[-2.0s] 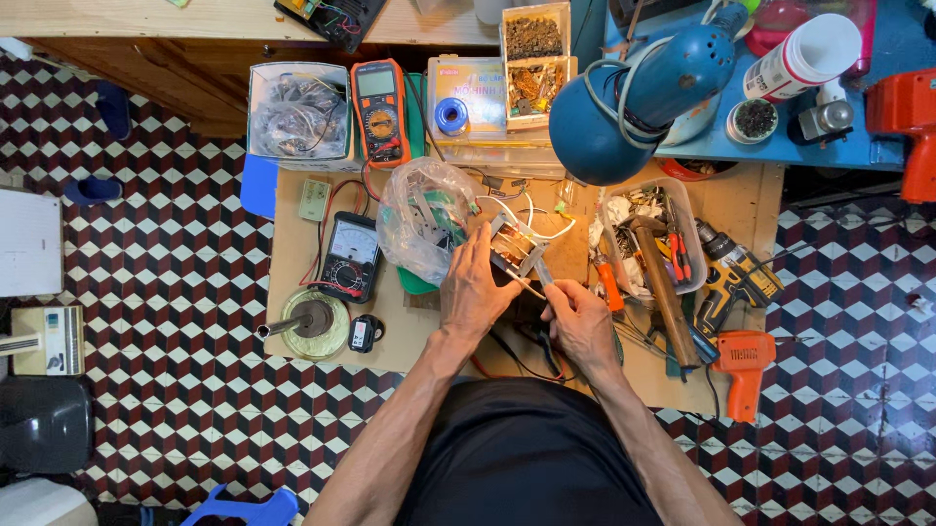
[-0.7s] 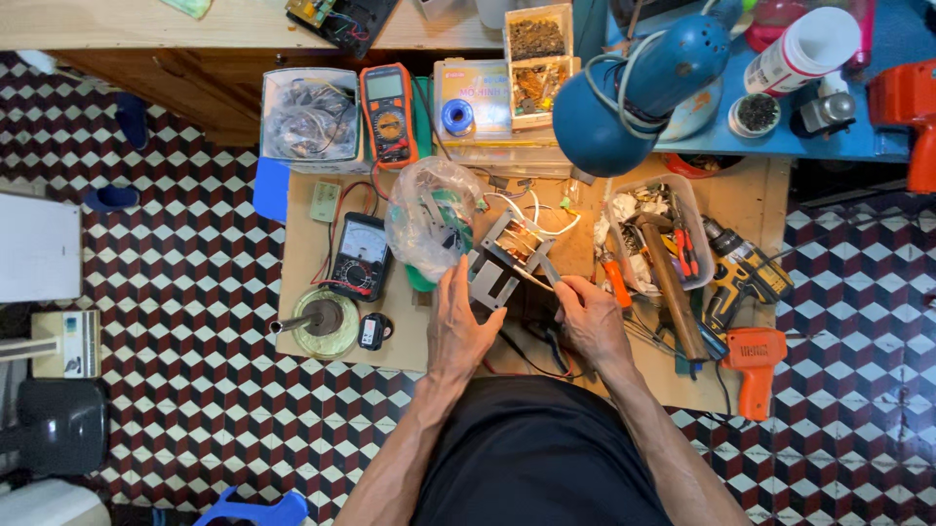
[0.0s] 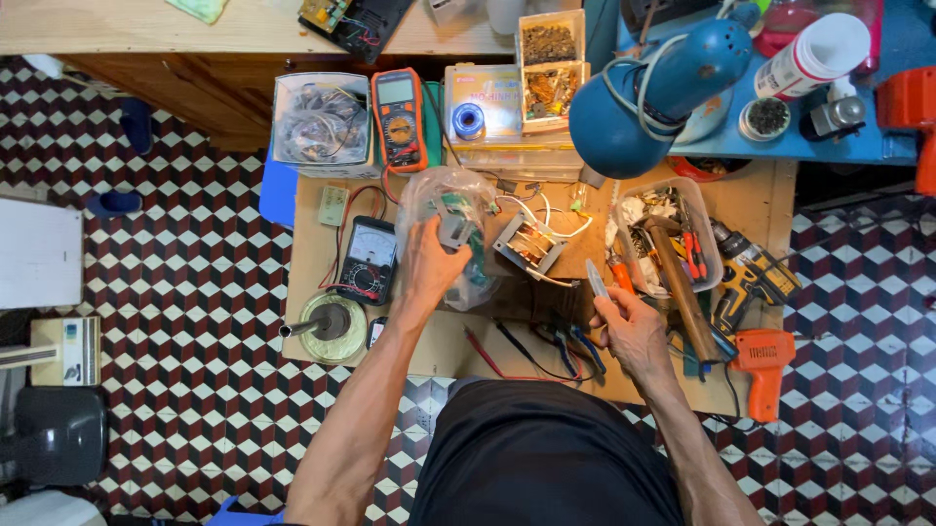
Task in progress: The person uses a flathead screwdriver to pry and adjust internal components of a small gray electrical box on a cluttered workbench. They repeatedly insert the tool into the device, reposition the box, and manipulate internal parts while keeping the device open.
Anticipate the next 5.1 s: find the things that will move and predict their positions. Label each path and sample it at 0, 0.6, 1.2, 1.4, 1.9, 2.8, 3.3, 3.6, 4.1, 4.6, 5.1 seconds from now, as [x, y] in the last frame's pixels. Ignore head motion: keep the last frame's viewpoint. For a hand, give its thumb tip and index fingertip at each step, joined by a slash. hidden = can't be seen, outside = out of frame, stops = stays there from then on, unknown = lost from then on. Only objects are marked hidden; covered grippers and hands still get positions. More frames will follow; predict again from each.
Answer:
flat-bladed tool with orange handle: [600, 289] [584, 291] [565, 292] [569, 290] [581, 268] [597, 228] [631, 248] [607, 286] [597, 277] [588, 268] [579, 260]
E-shaped steel plate: hidden hidden hidden hidden hidden [549, 217] [595, 192] [543, 258] hidden hidden hidden
left hand: [466, 246]/[434, 212] [547, 293]/[503, 229] [540, 281]/[512, 220] [544, 281]/[512, 219] [551, 283]/[509, 217] [565, 246]/[523, 196] [532, 259]/[479, 214] [453, 267]/[440, 239] [443, 283]/[418, 223] [542, 287]/[490, 224] [536, 279]/[497, 217]
right hand: [599, 300]/[593, 296] [591, 298]/[592, 287] [573, 306]/[572, 289] [577, 300]/[576, 283] [585, 279]/[590, 262] [576, 224]/[585, 219] [617, 200]/[623, 213] [575, 278]/[568, 280] [472, 285]/[473, 289] [584, 262]/[594, 250] [590, 266]/[586, 262]

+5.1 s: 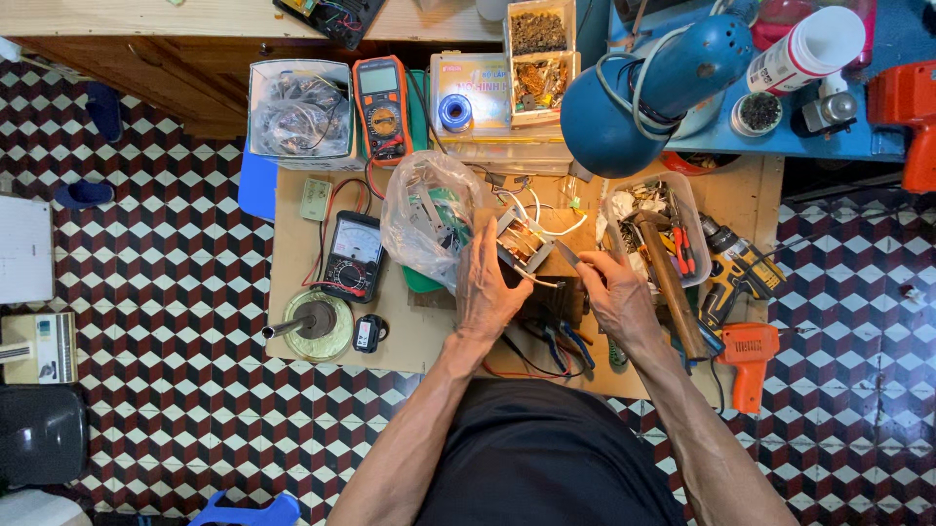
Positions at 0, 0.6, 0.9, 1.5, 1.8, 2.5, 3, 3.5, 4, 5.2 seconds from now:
flat-bladed tool with orange handle: [572, 259] [557, 275] [558, 274] [561, 279] [581, 284] [542, 286] [557, 280] [560, 276] [565, 261] [597, 235]
E-shaped steel plate: hidden hidden [504, 259] [449, 223] [453, 224] [443, 220] stops
left hand: [529, 278]/[487, 216] [534, 276]/[487, 219] [522, 286]/[477, 231] [453, 248]/[429, 200] [458, 248]/[434, 198] [524, 281]/[489, 219] [524, 280]/[490, 219] [524, 281]/[490, 221] [520, 282]/[492, 218] [523, 279]/[482, 217]
right hand: [583, 265]/[578, 261] [566, 278]/[553, 281] [567, 278]/[560, 286] [569, 285]/[562, 288] [585, 291]/[577, 291] [548, 304]/[551, 289] [553, 292]/[558, 272] [556, 286]/[562, 265] [567, 274]/[569, 247] [558, 249]/[556, 252]

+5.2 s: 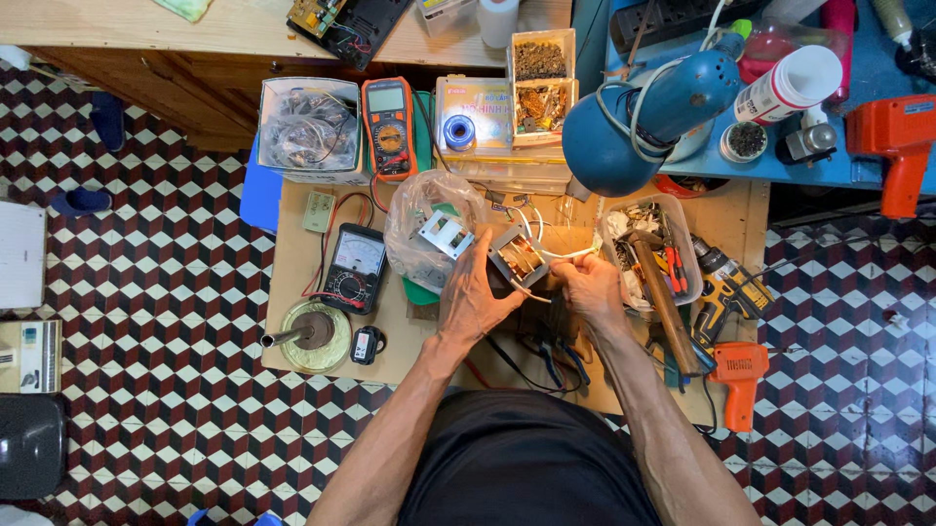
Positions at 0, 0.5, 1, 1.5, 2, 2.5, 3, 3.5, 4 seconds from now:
flat-bladed tool with orange handle: [595, 251] [593, 282] [597, 292] [682, 342] [487, 239] [608, 323] [564, 283] [561, 280] [551, 294]
E-shaped steel plate: hidden [549, 233] [566, 242] [642, 279] [438, 234] stops
left hand: [524, 292]/[485, 231] [524, 293]/[489, 238] [525, 291]/[488, 238] [523, 292]/[485, 239] [439, 283]/[431, 271] [519, 295]/[483, 238] stops
right hand: [558, 264]/[555, 267] [582, 255]/[583, 253] [592, 257]/[596, 253] [663, 307]/[670, 299] [479, 240]/[485, 235] [599, 305]/[582, 304] [568, 288]/[572, 297] [566, 288]/[565, 301] [554, 297]/[549, 318]

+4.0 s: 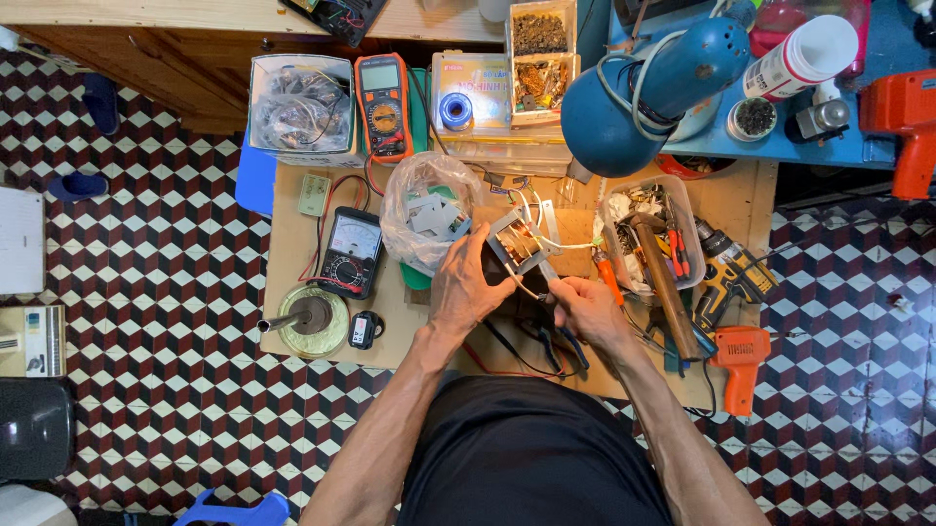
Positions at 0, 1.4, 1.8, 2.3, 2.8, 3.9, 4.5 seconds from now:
flat-bladed tool with orange handle: [553, 278] [543, 284] [534, 287] [529, 289] [527, 290] [541, 285] [534, 284]
left hand: [518, 279]/[483, 223] [440, 247]/[400, 188] [506, 293]/[473, 223] [509, 280]/[483, 221] stops
right hand: [556, 281]/[551, 302] [550, 286]/[548, 311] [541, 299]/[542, 286] [532, 303]/[532, 291] [530, 305]/[530, 293] [544, 299]/[546, 261] [541, 303]/[530, 267]

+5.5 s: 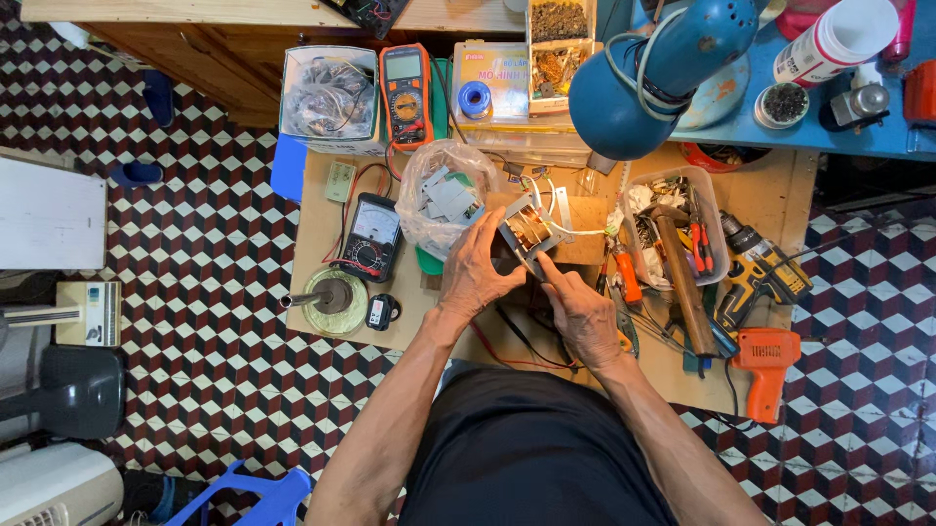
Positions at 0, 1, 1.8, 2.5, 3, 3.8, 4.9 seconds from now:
flat-bladed tool with orange handle: [541, 270] [547, 270] [578, 267] [603, 265] [585, 317] [579, 301] hidden
E-shaped steel plate: hidden hidden hidden [574, 200] [569, 225] [569, 225] [574, 200]
E-shaped steel plate: hidden hidden hidden hidden hidden [436, 251] [444, 203]
left hand: [521, 269]/[497, 207] [512, 262]/[486, 201] [511, 267]/[486, 201] [511, 268]/[484, 202] [503, 264]/[481, 201] [441, 285]/[419, 225] [457, 254]/[427, 205]
right hand: [547, 291]/[540, 254] [539, 281]/[556, 258] [559, 269]/[561, 266] [603, 233]/[606, 234] [579, 289]/[587, 280] [578, 276]/[568, 279] [559, 220]/[570, 185]

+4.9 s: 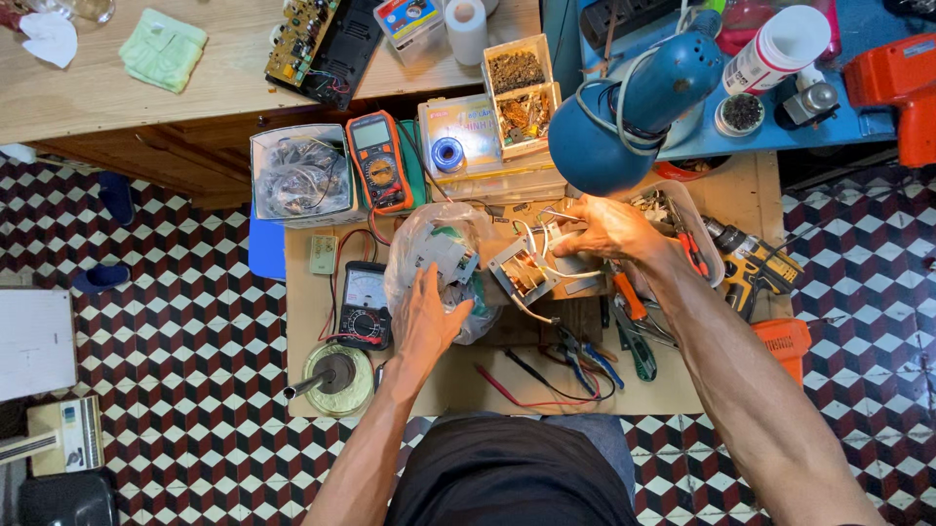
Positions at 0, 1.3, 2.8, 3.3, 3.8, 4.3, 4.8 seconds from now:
flat-bladed tool with orange handle: hidden [516, 347] [552, 313] [557, 305] [556, 292] [598, 286] [619, 335]
E-shaped steel plate: hidden hidden hidden hidden hidden [492, 295] [450, 256]
E-shaped steel plate: hidden hidden hidden hidden hidden [561, 248] [594, 309]
left hand: [468, 305]/[428, 262] [456, 322]/[439, 294] [519, 311]/[491, 248] [518, 312]/[491, 249] [520, 311]/[488, 246] [497, 324]/[467, 264] [453, 279]/[420, 230]
right hand: [560, 255]/[562, 219] [491, 343]/[494, 339] [547, 324]/[562, 291] [552, 311]/[562, 278] [563, 311]/[556, 281] [591, 297]/[590, 269] [615, 359]/[615, 322]

